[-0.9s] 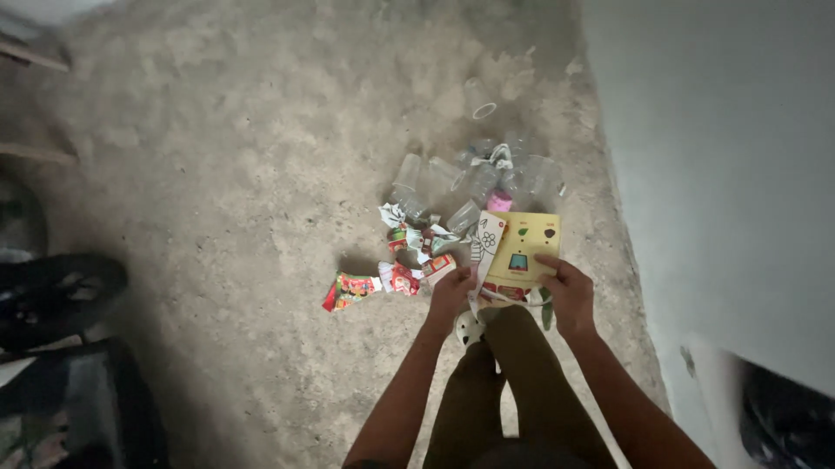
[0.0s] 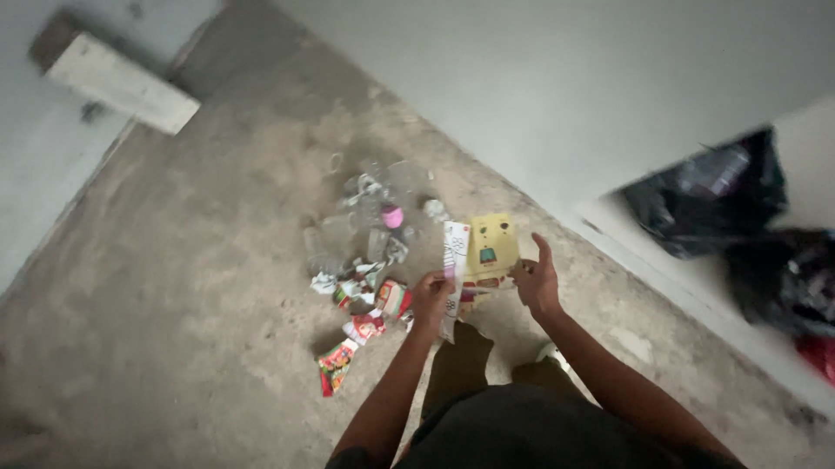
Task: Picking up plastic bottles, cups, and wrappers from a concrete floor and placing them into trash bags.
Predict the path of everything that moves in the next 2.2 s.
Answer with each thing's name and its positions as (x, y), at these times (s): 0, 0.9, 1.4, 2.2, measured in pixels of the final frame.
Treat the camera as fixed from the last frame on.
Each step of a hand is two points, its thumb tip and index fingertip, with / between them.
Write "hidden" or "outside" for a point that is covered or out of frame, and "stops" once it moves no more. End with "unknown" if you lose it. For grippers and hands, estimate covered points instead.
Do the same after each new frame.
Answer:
bunch of yellow and white printed paper packaging: (481, 258) (638, 291) (716, 316) (810, 345)
left hand: (453, 280)/(452, 277) (605, 302)/(601, 300) (684, 320)/(678, 317) (757, 328)/(755, 322)
right hand: (513, 266)/(532, 237) (666, 318)/(672, 303) (738, 348)/(723, 334) outside/(833, 394)

